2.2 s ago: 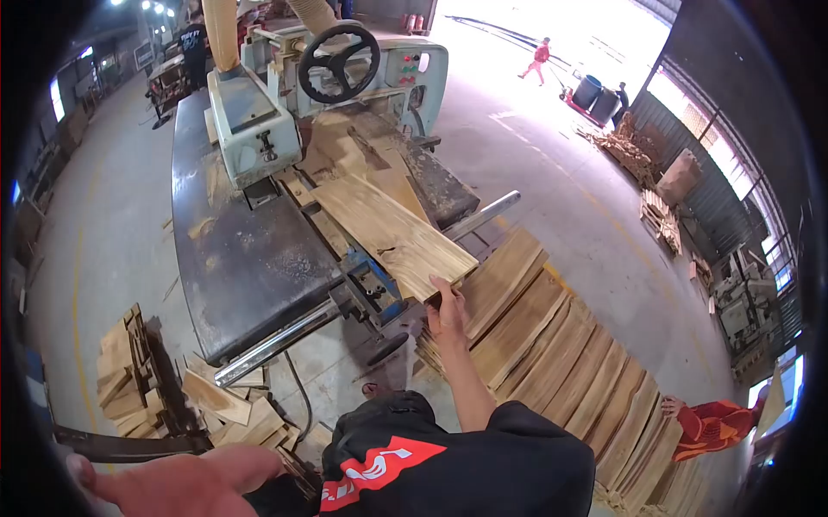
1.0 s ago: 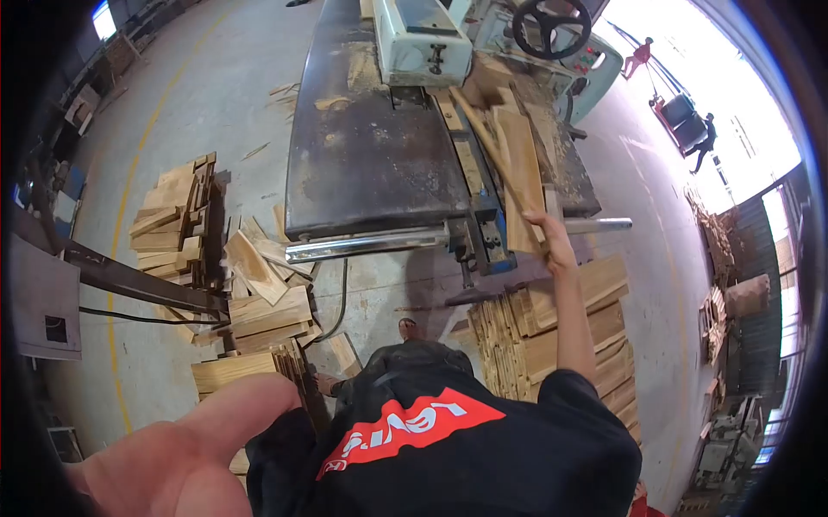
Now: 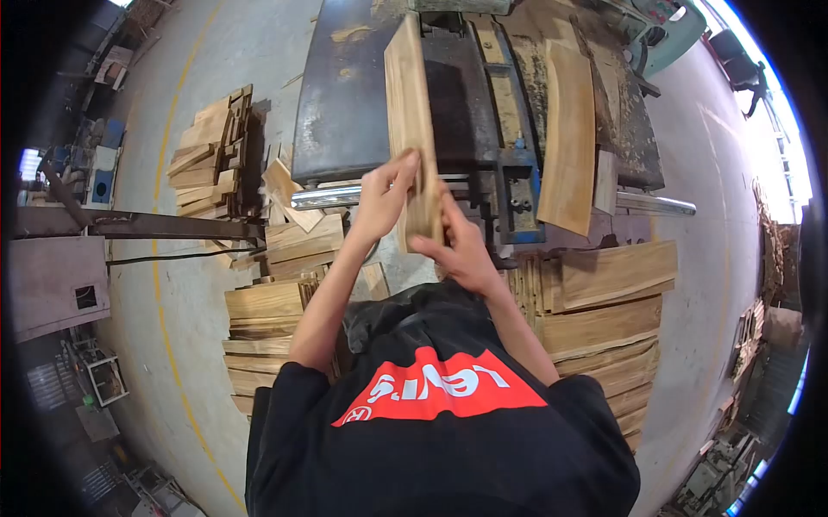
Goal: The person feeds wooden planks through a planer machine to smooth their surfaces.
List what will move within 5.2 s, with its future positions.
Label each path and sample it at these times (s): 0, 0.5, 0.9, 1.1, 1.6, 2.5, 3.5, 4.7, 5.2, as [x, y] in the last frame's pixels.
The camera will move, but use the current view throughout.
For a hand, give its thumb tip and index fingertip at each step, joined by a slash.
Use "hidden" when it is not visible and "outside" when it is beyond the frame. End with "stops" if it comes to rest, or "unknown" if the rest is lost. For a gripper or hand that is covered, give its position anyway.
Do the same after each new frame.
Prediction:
pale plank with small dark knot: [413, 129] [424, 98] [443, 70] [442, 60] [435, 31] [439, 28] hidden hidden hidden
narrow golden-brown plank: [569, 136] [569, 136] [569, 136] [569, 136] [569, 136] [570, 121] [400, 121] [451, 78] [449, 55]
left hand: [417, 159]/[422, 166] [411, 215]/[397, 148] [438, 183]/[421, 115] [441, 163]/[419, 100] [439, 116]/[416, 64] [419, 73]/[401, 51] [382, 115]/[394, 126] [452, 192]/[440, 126] [451, 137]/[440, 78]
right hand: [421, 233]/[436, 189] [449, 178]/[458, 145] [445, 132]/[458, 107] [443, 114]/[455, 92] [442, 71]/[449, 57] [550, 156]/[589, 154] [422, 174]/[445, 142] [452, 158]/[456, 136] [452, 95]/[453, 86]

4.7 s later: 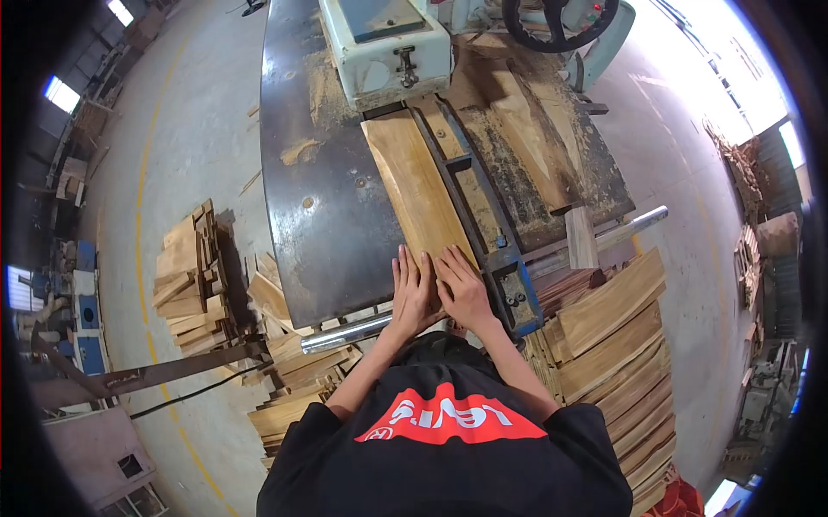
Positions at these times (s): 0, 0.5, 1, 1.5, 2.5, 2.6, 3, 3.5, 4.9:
narrow golden-brown plank: [417, 194] [407, 164] [398, 139] [398, 139] hidden hidden hidden hidden hidden
left hand: [448, 307]/[422, 251] [432, 252]/[406, 196] [411, 208]/[391, 156] [406, 176]/[366, 140] [351, 375]/[322, 368] [348, 404]/[328, 403] [347, 459]/[353, 444] [349, 477]/[366, 464] [347, 468]/[356, 457]
right hand: [442, 281]/[439, 258] [423, 211]/[421, 199] [405, 168]/[404, 158] [464, 232]/[479, 207] [468, 242]/[483, 214] [468, 239]/[482, 212] [391, 345]/[377, 337] [379, 406]/[380, 395] [275, 474]/[262, 470]

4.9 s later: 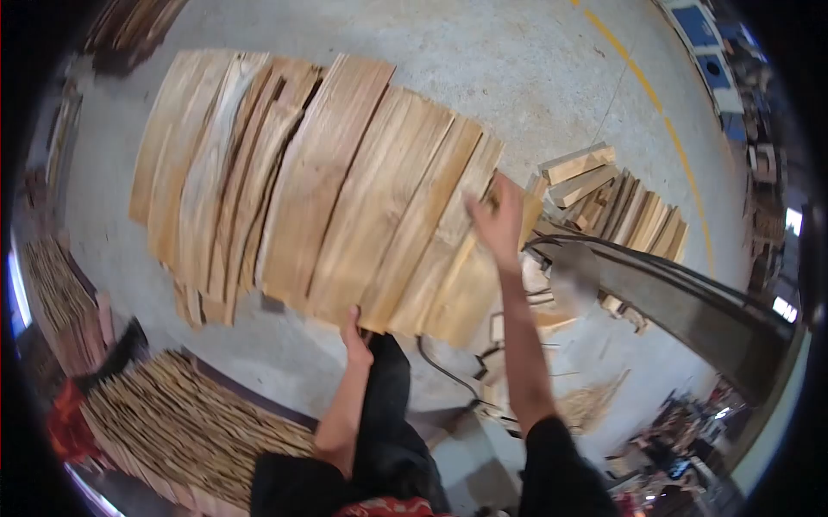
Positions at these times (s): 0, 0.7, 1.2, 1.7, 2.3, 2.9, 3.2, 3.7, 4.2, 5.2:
bundle of wooden planks: [399, 217] [392, 260] [404, 277] [406, 316] [405, 410] [402, 400] [409, 431] [435, 476] [454, 505] outside
left hand: [352, 308]/[352, 306] [281, 333]/[308, 319] [296, 334]/[308, 318] [285, 350]/[306, 333] [282, 408]/[301, 394] [291, 367]/[310, 361] [312, 390]/[327, 382] [360, 426]/[370, 410] [382, 442]/[392, 408] [535, 488]/[536, 459]
right hand: [466, 197]/[494, 175] [453, 186]/[476, 189] [468, 208]/[461, 212] [483, 262]/[490, 265] [506, 389]/[503, 385] [507, 397]/[495, 389] [511, 440]/[499, 433] [509, 516]/[505, 504] outside outside

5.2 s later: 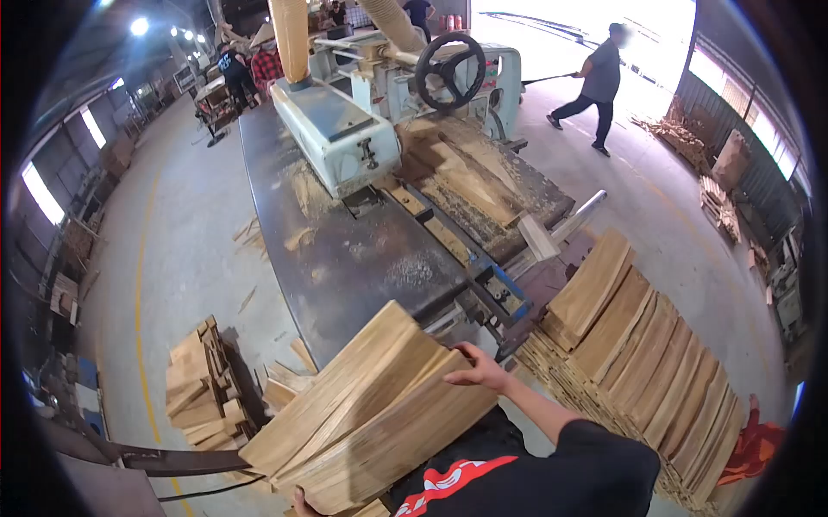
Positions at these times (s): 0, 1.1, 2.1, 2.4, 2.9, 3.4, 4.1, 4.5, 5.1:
bundle of wooden planks: [369, 414] [522, 228] [491, 212] stops
tan plank with streaked grain: hidden [526, 197] [470, 182] [434, 207] [394, 270] [403, 252] [397, 226] [382, 204] [364, 193]
left hand: [292, 488]/[294, 474] [474, 178]/[451, 161] [435, 293]/[420, 285] [429, 300]/[425, 290] [386, 311]/[400, 310] [461, 360]/[399, 312] [443, 317]/[405, 285] [418, 283]/[385, 254] [389, 252]/[359, 226]
right hand: [445, 379]/[447, 350] [590, 247]/[579, 256] [493, 252]/[508, 211] [501, 239]/[472, 245] [445, 314]/[442, 283] [452, 297]/[437, 263] [421, 288]/[417, 265] [397, 256]/[396, 238] [372, 225]/[372, 213]

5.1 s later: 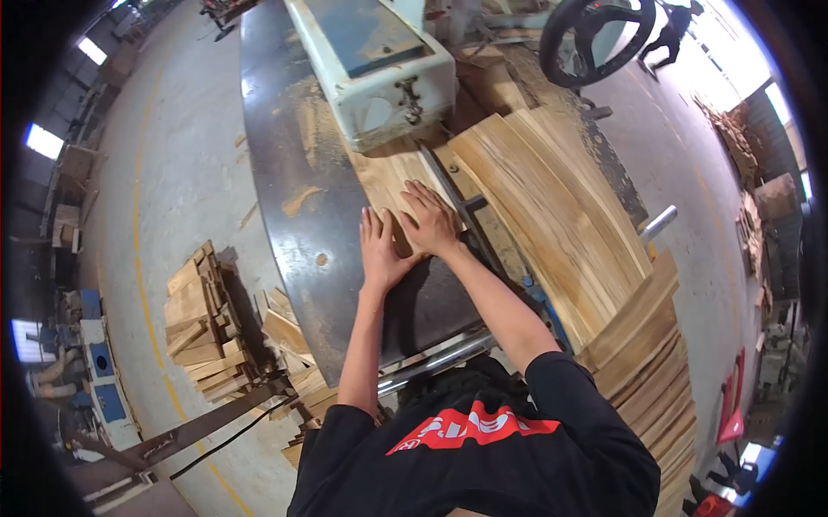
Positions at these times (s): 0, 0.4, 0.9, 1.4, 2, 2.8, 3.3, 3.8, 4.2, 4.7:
pale plank with reddish side: [540, 226] [540, 226] [544, 230] [506, 260] [443, 320] [439, 256] [421, 213] [407, 198] [424, 212] [424, 212]
left hand: [422, 253]/[384, 211] [432, 319]/[402, 292] [430, 311]/[404, 287] [466, 359]/[435, 330] [469, 412]/[432, 368] [468, 334]/[432, 291] [445, 288]/[407, 242] [429, 255]/[385, 217] [445, 297]/[403, 271] [443, 293]/[404, 270]
right hand: [403, 212]/[404, 192] [388, 188]/[389, 176] [544, 273]/[577, 212] [511, 302]/[517, 262] [474, 318]/[465, 309] [452, 305]/[454, 275] [425, 252]/[426, 225] [408, 214]/[407, 192] [454, 210]/[458, 165] [552, 274]/[583, 204]

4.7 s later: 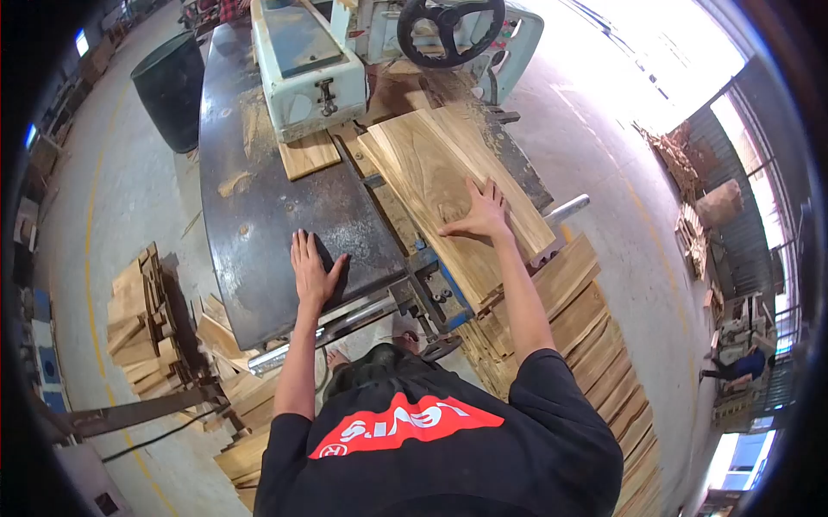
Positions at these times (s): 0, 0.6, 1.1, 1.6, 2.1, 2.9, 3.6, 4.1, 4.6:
wide plank with large round knot: [455, 200] [395, 206] [272, 285] [298, 285] [288, 278] [206, 380] [222, 333] stops
smooth tan plank: hidden [474, 179] [474, 179] [474, 179] [474, 179] [483, 177] [517, 165] [403, 213] [340, 234]
left hand: [342, 256]/[309, 233] [349, 282]/[355, 264] [269, 289]/[275, 290] [270, 308]/[283, 302] [277, 329]/[285, 331] [211, 401]/[221, 398] [190, 390]/[198, 384] [382, 333]/[327, 259] [378, 333]/[341, 282]
right hand: [443, 236]/[470, 176] [440, 212]/[400, 209] [339, 305]/[331, 282] [345, 308]/[356, 282] [340, 313]/[340, 286] [453, 225]/[485, 198] [548, 182]/[550, 190] [446, 220]/[446, 203] [373, 268]/[375, 247]

